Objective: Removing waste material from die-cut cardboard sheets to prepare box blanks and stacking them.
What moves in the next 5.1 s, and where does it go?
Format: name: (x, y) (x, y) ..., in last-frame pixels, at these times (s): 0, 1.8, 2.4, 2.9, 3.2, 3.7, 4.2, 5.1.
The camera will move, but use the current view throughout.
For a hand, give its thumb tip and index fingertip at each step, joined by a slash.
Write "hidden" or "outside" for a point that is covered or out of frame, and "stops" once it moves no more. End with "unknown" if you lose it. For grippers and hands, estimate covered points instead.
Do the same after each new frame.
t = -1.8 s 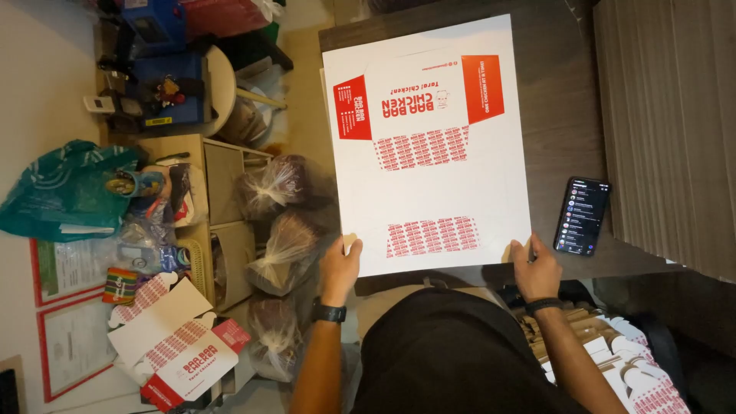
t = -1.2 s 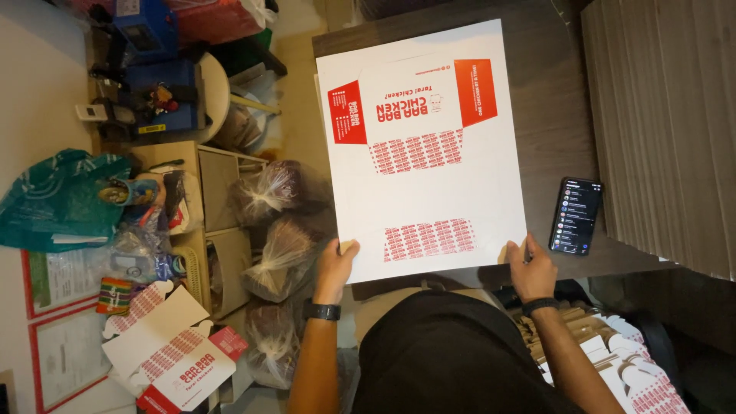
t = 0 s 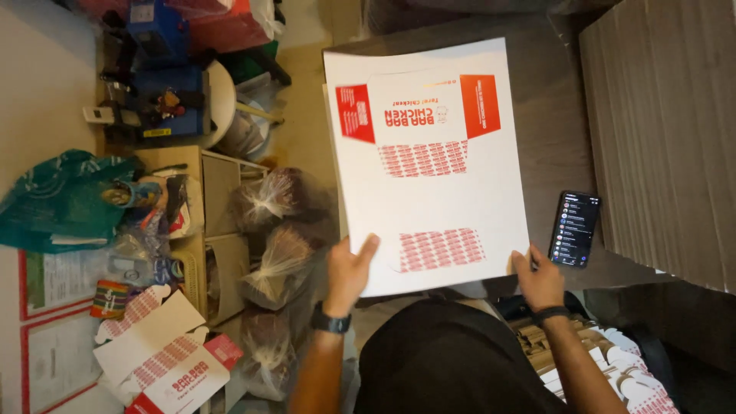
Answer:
bundle of white die-cut cardboard sheets: (428, 170) (436, 232) (406, 193) (387, 188) (396, 184) (400, 178) (403, 176) (420, 193)
left hand: (382, 232)/(372, 250) (284, 255)/(263, 241) (322, 238)/(323, 253) (324, 233)/(321, 239) (324, 231)/(320, 237) (327, 239)/(322, 240) (324, 241)/(321, 244) (335, 257)/(334, 248)
right hand: (516, 251)/(534, 244) (591, 230)/(616, 221) (488, 130)/(515, 117) (314, 262)/(335, 268) (320, 253)/(336, 263) (322, 249)/(333, 258) (322, 251)/(335, 260) (331, 241)/(348, 249)

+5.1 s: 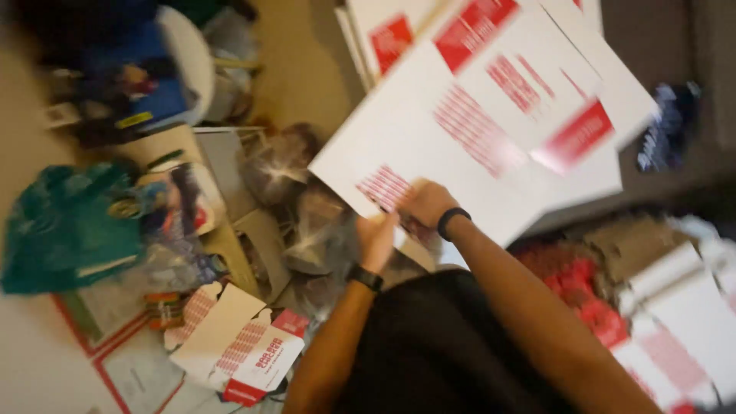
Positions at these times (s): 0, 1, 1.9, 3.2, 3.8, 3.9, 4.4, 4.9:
bundle of white die-cut cardboard sheets: (483, 124) (482, 163) (480, 158) (490, 159) (483, 163) (487, 164) (507, 178) (504, 174)
left hand: (396, 216)/(390, 206) (495, 275)/(540, 223) (496, 269)/(537, 219) (530, 239)/(513, 166) (458, 225)/(476, 198) (393, 181)/(390, 151) (420, 186)/(400, 186) (412, 187)/(395, 190)
right hand: (394, 203)/(411, 206) (521, 291)/(491, 267) (495, 259)/(487, 267) (501, 262)/(497, 265) (506, 281)/(506, 286) (504, 279)/(504, 281) (409, 222)/(421, 243) (409, 217)/(417, 225)

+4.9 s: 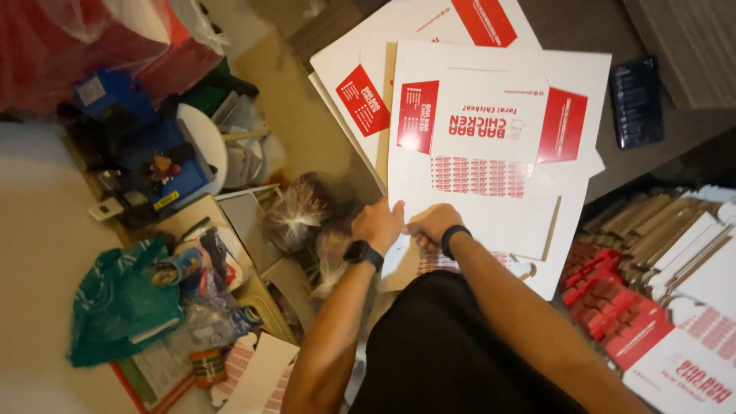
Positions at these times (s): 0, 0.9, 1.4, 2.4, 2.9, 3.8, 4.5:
bundle of white die-cut cardboard sheets: (485, 175) (488, 168) (484, 166) (481, 173) (455, 182) (435, 192) (488, 165)
left hand: (401, 203)/(389, 210) (403, 216)/(380, 222) (431, 259)/(405, 258) (412, 285)/(401, 280) (389, 286)/(396, 265) (373, 250)/(357, 249) (415, 256)/(413, 239)
right hand: (407, 233)/(415, 239) (410, 229)/(419, 229) (403, 276)/(432, 267) (426, 258)/(434, 264) (496, 315)/(485, 264) (475, 277)/(460, 260) (540, 50)/(486, 70)

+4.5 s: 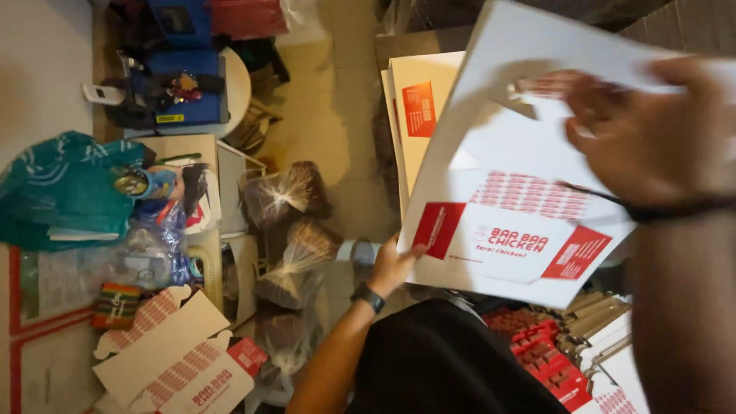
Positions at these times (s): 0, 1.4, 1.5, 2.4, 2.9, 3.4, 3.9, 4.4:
bundle of white die-cut cardboard sheets: (541, 173) (510, 175) (504, 185) (474, 191) (484, 194) (476, 196) (492, 198) (493, 195)
left hand: (426, 246)/(419, 239) (427, 237)/(404, 241) (416, 239)/(390, 236) (502, 286)/(531, 227) (510, 280)/(532, 221) (522, 261)/(525, 198) stops
right hand: (646, 76)/(596, 82) (424, 240)/(434, 236) (424, 243)/(433, 240) (528, 300)/(504, 313) (536, 279)/(530, 279) (529, 238)/(519, 249) (571, 218)/(544, 239) (546, 234)/(539, 247)

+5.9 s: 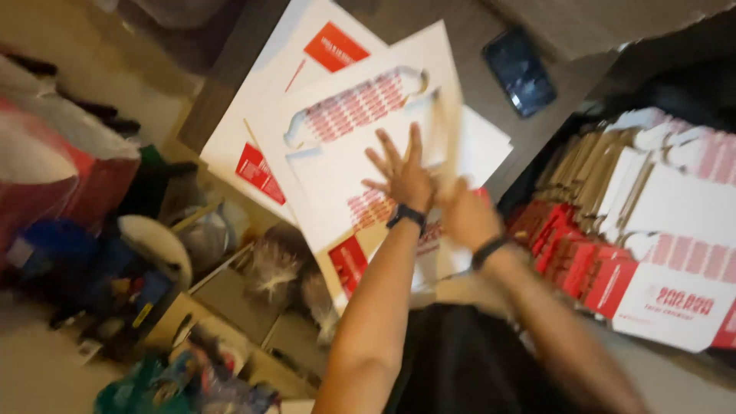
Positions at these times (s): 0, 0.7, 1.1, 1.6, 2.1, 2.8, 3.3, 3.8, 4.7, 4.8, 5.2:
bundle of white die-cut cardboard sheets: (374, 173) (392, 184) (397, 192) (384, 193) (402, 184) (404, 178) (404, 185) (398, 189) (398, 205) (405, 205) (412, 199)
left hand: (447, 173)/(415, 126) (328, 226)/(316, 229) (344, 221)/(338, 231) (331, 212)/(320, 214) (335, 217)/(322, 216) (335, 212)/(323, 217) (339, 221)/(327, 223) (349, 243)/(335, 244) (340, 251)/(341, 257) (338, 250)/(341, 256) (319, 238)/(318, 247)
right hand: (447, 201)/(459, 186) (427, 185)/(426, 180) (326, 211)/(354, 225) (345, 228)/(367, 239) (352, 227)/(364, 236) (355, 228)/(369, 239) (358, 221)/(371, 233) (367, 268)/(387, 276) (475, 194)/(473, 150) (479, 196)/(465, 141) (483, 172)/(465, 129)

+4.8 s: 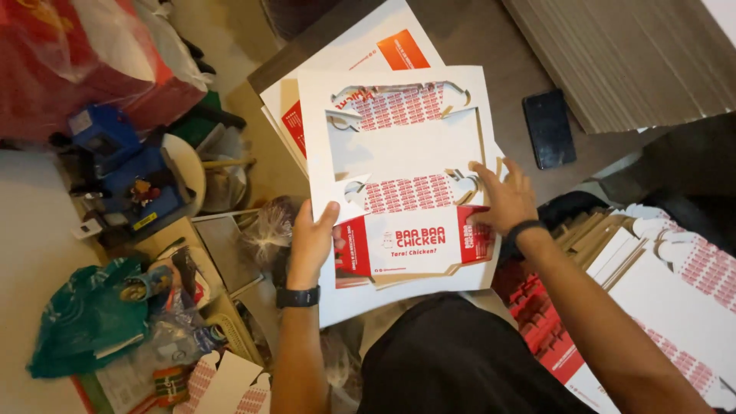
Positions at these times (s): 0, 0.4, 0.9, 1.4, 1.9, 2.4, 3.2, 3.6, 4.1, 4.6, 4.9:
bundle of white die-cut cardboard sheets: (403, 187) (407, 183) (415, 114) (411, 187) outside outside outside outside stops
left hand: (333, 205)/(333, 213) (322, 190)/(318, 199) (287, 177)/(283, 176) (308, 206)/(306, 205) (404, 142)/(369, 146) outside outside outside outside (503, 143)/(446, 126) (472, 175)/(421, 172)
right hand: (471, 220)/(476, 167) (481, 197)/(480, 156) (526, 157)/(521, 74) (499, 192)/(507, 141) outside outside outside outside outside outside outside

